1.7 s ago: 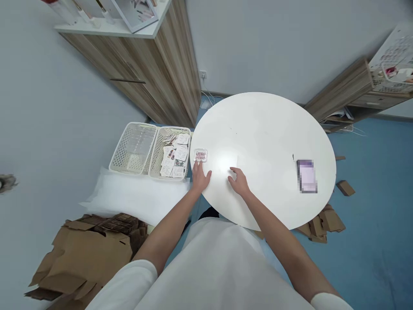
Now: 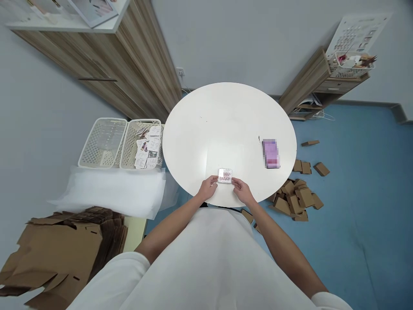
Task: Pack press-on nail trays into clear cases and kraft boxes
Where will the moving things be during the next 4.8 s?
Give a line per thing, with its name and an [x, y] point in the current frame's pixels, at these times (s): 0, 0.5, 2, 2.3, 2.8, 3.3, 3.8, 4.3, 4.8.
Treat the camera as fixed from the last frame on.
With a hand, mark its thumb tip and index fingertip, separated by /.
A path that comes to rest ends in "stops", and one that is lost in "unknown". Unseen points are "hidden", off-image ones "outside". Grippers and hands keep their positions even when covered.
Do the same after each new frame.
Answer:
clear case of pink press-on nails: [225, 176] [225, 181] [224, 182] [224, 185] [222, 173] hidden hidden hidden hidden
white foam wrapping sheet: [223, 174] [223, 174] [225, 171] [225, 170] [224, 166] [225, 167] [226, 169] [225, 167] [222, 166]
left hand: [215, 185]/[219, 177] [217, 190]/[219, 182] [217, 186]/[223, 182] [217, 188]/[222, 184] [213, 172]/[214, 171] [220, 178]/[224, 173] stops
right hand: [236, 190]/[231, 178] [233, 193]/[232, 183] [230, 192]/[226, 183] [233, 190]/[229, 184] [231, 171]/[228, 170] [232, 169]/[229, 169] [241, 176]/[247, 169] [235, 174]/[240, 169] [226, 173]/[226, 172]

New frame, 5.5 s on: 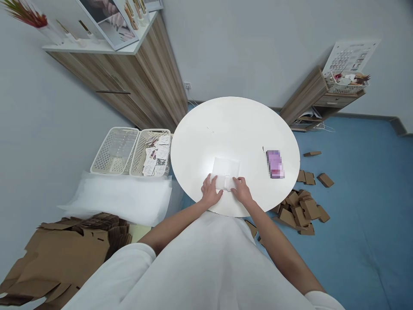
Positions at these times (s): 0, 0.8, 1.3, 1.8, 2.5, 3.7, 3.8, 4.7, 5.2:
clear case of pink press-on nails: hidden hidden hidden hidden hidden [228, 179] [227, 179] [214, 174] [183, 154]
white foam wrapping sheet: [225, 175] [228, 174] [228, 175] [228, 176] [228, 182] [228, 179] [227, 179] [214, 173] [183, 154]
left hand: [220, 191]/[216, 178] [227, 187]/[226, 186] [229, 192]/[231, 188] [225, 188]/[228, 181] [222, 200]/[230, 186] [221, 181]/[220, 181] [221, 181]/[218, 180] [209, 178]/[207, 174] [180, 161]/[179, 158]
right hand: [233, 190]/[233, 179] [230, 190]/[228, 180] [231, 182]/[232, 179] [232, 183]/[233, 180] [230, 199]/[227, 184] [234, 183]/[236, 179] [235, 184]/[237, 180] [220, 182]/[221, 172] [186, 162]/[190, 153]

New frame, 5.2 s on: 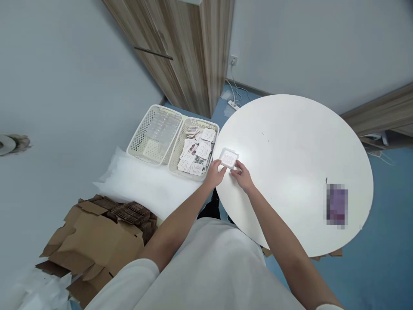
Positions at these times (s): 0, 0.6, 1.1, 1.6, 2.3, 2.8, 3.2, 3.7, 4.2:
kraft cardboard mailer box: [97, 245] [97, 245] [97, 245] [97, 245] [97, 245] [101, 249] [94, 254] [112, 229] [220, 234]
left hand: [225, 167]/[222, 160] [224, 172]/[220, 162] [220, 200]/[216, 191] [188, 237]/[183, 226] [119, 292]/[125, 281] outside/[112, 297] outside/[66, 307] [86, 297]/[94, 268] [193, 257]/[187, 234]
right hand: [232, 172]/[237, 159] [234, 177]/[243, 165] [258, 203]/[258, 191] [210, 222]/[206, 220] [137, 253]/[130, 235] [131, 236]/[136, 223] [116, 233]/[117, 225] [147, 246]/[155, 225] [301, 277]/[270, 225]

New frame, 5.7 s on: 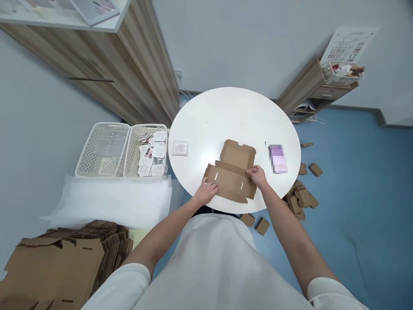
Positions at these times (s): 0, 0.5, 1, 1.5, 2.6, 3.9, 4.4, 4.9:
kraft cardboard mailer box: [232, 172] [232, 168] [232, 167] [230, 166] [222, 171] [220, 172] [223, 172] [225, 170]
left hand: [213, 191]/[221, 190] [218, 191]/[224, 173] [221, 189]/[225, 165] [219, 188]/[214, 164] [207, 178]/[206, 176] [211, 197]/[209, 170] [213, 197]/[211, 170] [216, 198]/[213, 171]
right hand: [247, 171]/[250, 169] [250, 164]/[248, 165] [248, 163]/[247, 162] [234, 187]/[236, 166] [225, 194]/[225, 173] [224, 197]/[224, 173] [243, 190]/[248, 181] [238, 187]/[243, 178]

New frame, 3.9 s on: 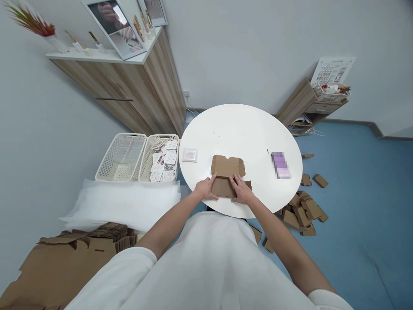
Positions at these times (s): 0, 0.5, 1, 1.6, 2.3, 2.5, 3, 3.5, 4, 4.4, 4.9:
clear case of pink press-on nails: [190, 155] [190, 155] [190, 155] [190, 155] [190, 155] [190, 155] [190, 155] [190, 155] [189, 155] [194, 158] [228, 171]
white foam wrapping sheet: [190, 155] [190, 155] [190, 155] [190, 155] [190, 155] [190, 155] [190, 155] [190, 155] [189, 155] [194, 158] [228, 170]
kraft cardboard mailer box: [226, 177] [229, 177] [230, 175] [237, 178] [239, 174] [241, 169] [243, 167] stops
left hand: [218, 200]/[215, 175] [220, 200]/[218, 175] [223, 201]/[219, 176] [232, 202]/[227, 177] [227, 190]/[225, 184] [230, 184]/[229, 180] [231, 183]/[229, 179] [208, 176]/[206, 174] [191, 158]/[184, 155] [190, 161]/[190, 159] [222, 174]/[221, 171]
right hand: [230, 201]/[230, 177] [248, 193]/[253, 186] [244, 191]/[248, 183] [250, 189]/[252, 188] [252, 189]/[253, 186] [254, 184]/[254, 183] [256, 184]/[255, 182] unknown

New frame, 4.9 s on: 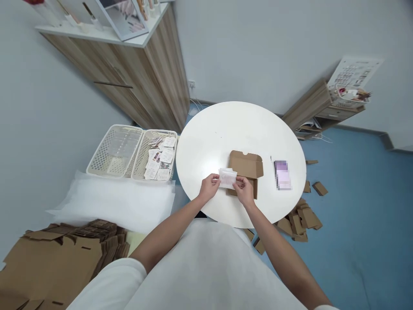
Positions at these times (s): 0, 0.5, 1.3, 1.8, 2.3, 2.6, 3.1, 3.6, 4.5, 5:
clear case of pink press-on nails: [227, 179] [246, 189] [246, 188] [246, 188] [246, 188] hidden hidden hidden hidden hidden
white foam wrapping sheet: [227, 178] [246, 188] [246, 188] [246, 188] [246, 188] hidden hidden hidden hidden hidden
kraft cardboard mailer box: [245, 173] [245, 173] [245, 173] [245, 172] [245, 175] [243, 182] [243, 185] [240, 187] [245, 194] [245, 189]
left hand: [220, 181]/[220, 177] [239, 190]/[238, 186] [229, 178]/[226, 174] [229, 162]/[233, 167] [224, 164]/[230, 170] [222, 168]/[228, 173] [232, 183]/[227, 183] [231, 192]/[221, 185] [235, 200]/[233, 191] [233, 190]/[230, 181]
right hand: [234, 183]/[235, 179] [250, 192]/[249, 188] [261, 182]/[260, 176] [269, 167]/[258, 165] [272, 171]/[259, 168] [273, 174]/[259, 172] [261, 185]/[257, 183] [255, 192]/[255, 188] [263, 199]/[260, 189] [264, 185]/[258, 186]

